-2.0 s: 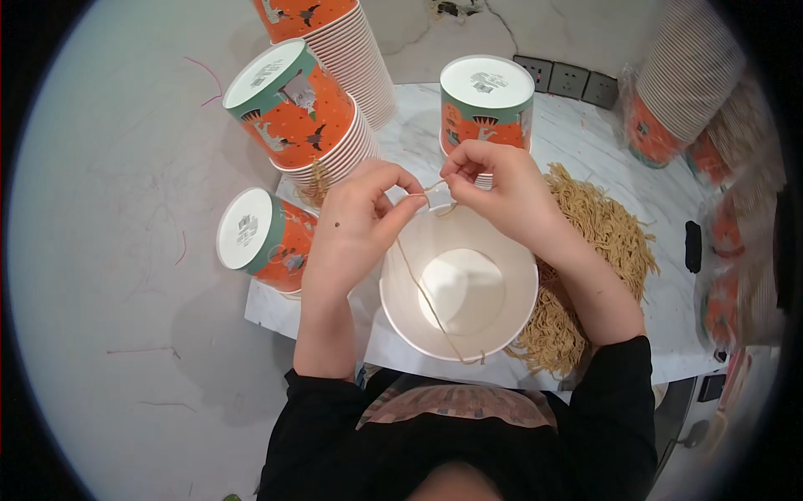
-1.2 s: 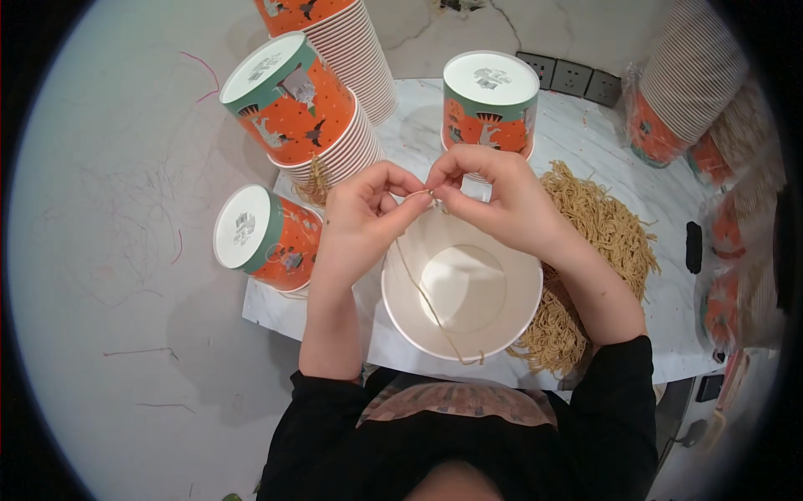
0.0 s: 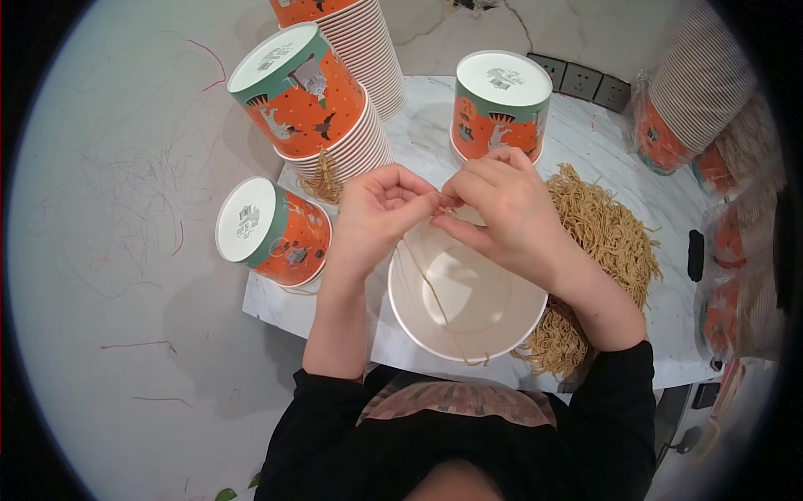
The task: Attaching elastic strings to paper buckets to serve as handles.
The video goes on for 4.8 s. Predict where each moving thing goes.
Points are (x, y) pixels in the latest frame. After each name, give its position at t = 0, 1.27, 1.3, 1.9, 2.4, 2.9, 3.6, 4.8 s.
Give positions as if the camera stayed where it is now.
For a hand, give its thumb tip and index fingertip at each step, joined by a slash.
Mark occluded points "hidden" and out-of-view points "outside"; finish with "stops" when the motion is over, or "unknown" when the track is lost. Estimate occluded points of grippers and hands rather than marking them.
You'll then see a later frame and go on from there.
left hand: (431, 198)/(431, 193) (439, 182)/(430, 173) (439, 182)/(430, 173) (444, 183)/(434, 173) (435, 190)/(435, 181) (435, 186)/(436, 188) (421, 179)/(423, 184) (434, 199)/(439, 183)
right hand: (444, 217)/(460, 203) (454, 182)/(455, 179) (453, 182)/(455, 179) (456, 188)/(459, 178) (455, 190)/(457, 186) (451, 199)/(461, 185) (465, 194)/(475, 188) (450, 212)/(461, 196)

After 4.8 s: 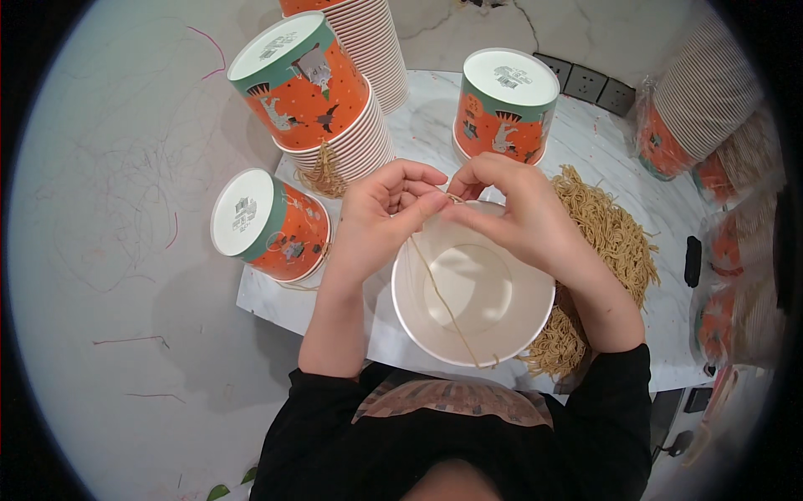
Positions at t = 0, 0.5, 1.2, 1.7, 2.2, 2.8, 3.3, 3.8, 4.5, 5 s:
orange and green paper bucket: (473, 284) (472, 284) (471, 287) (468, 289) (470, 289) (470, 286) (471, 288) (478, 295) (462, 302) (447, 300)
tan elastic string: (428, 271) (424, 276) (442, 272) (443, 273) (448, 271) (445, 270) (445, 271) (450, 273) (401, 271) (429, 279)
left hand: (437, 196)/(442, 180) (426, 190)/(438, 188) (424, 194)/(431, 201) (417, 202)/(419, 202) (422, 192)/(423, 192) (410, 178)/(419, 173) (429, 180)/(428, 169) (431, 184)/(412, 173) (360, 173)/(354, 174) (441, 201)/(442, 192)
right hand: (454, 211)/(465, 195) (462, 190)/(465, 187) (454, 204)/(460, 197) (458, 208)/(462, 201) (464, 201)/(468, 194) (464, 197)/(470, 188) (458, 194)/(454, 187) (461, 201)/(459, 201) (452, 209)/(452, 214) (449, 201)/(451, 210)

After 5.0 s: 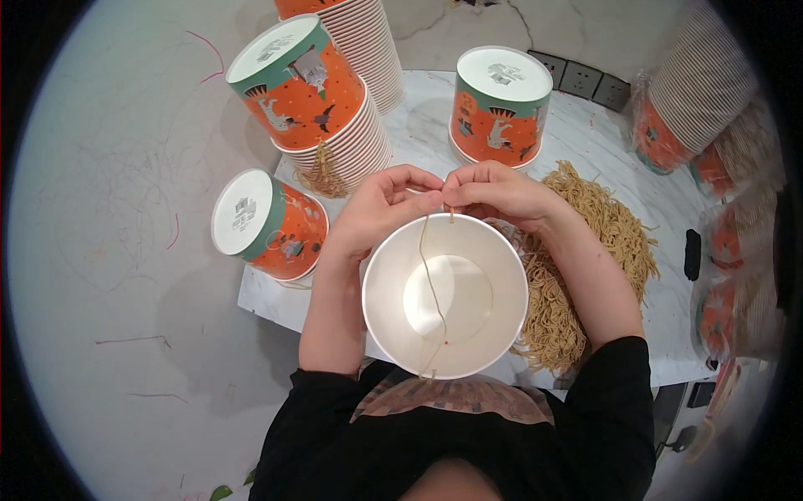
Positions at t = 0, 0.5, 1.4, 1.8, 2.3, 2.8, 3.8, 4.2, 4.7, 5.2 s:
orange and green paper bucket: (445, 296) (449, 307) (454, 256) (430, 207) (406, 196) (406, 203) (456, 226) (482, 226) (491, 227) (507, 235)
tan elastic string: (428, 274) (430, 282) (415, 243) (438, 249) (462, 253) (464, 267) (499, 315) (509, 316) (514, 319) (520, 322)
left hand: (439, 197)/(440, 189) (434, 220)/(436, 211) (402, 199)/(387, 183) (420, 260)/(419, 219) (463, 270)/(464, 253) (462, 281)/(464, 273) (487, 331)/(490, 320) (482, 316)/(488, 308) (491, 330)/(489, 327) (492, 333)/(492, 331)
right hand: (446, 197)/(449, 206) (458, 210)/(452, 205) (466, 210)/(462, 201) (474, 211)/(464, 198) (480, 219)/(466, 203) (471, 278)/(472, 277) (506, 306)/(501, 303) (523, 313)/(519, 310) (528, 315)/(523, 312) (548, 309)/(539, 309)

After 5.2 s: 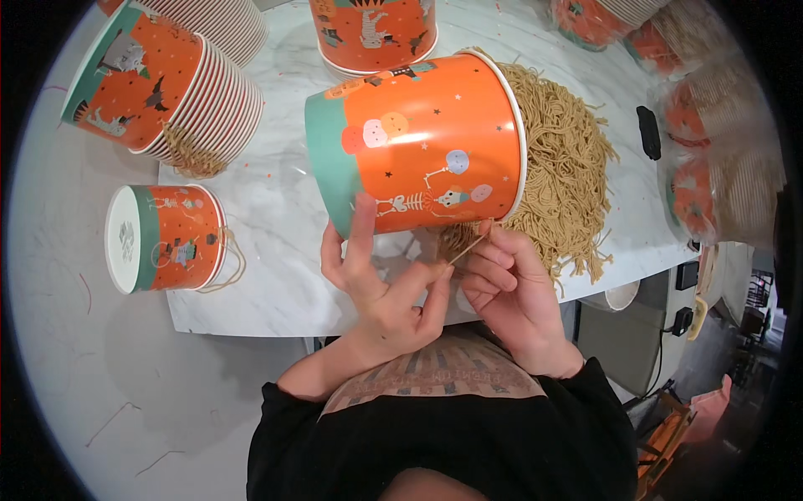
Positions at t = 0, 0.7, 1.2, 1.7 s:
orange and green paper bucket: (418, 147) (383, 137) (360, 152) (269, 210)
tan elastic string: (467, 249) (449, 225) (374, 262) hidden
left hand: (436, 270)/(434, 270) (427, 252)/(417, 256) (294, 272)/(264, 201) (327, 329)/(147, 251)
right hand: (497, 224)/(486, 227) (494, 237)/(500, 201) (445, 258)/(415, 232) (448, 338)/(468, 254)

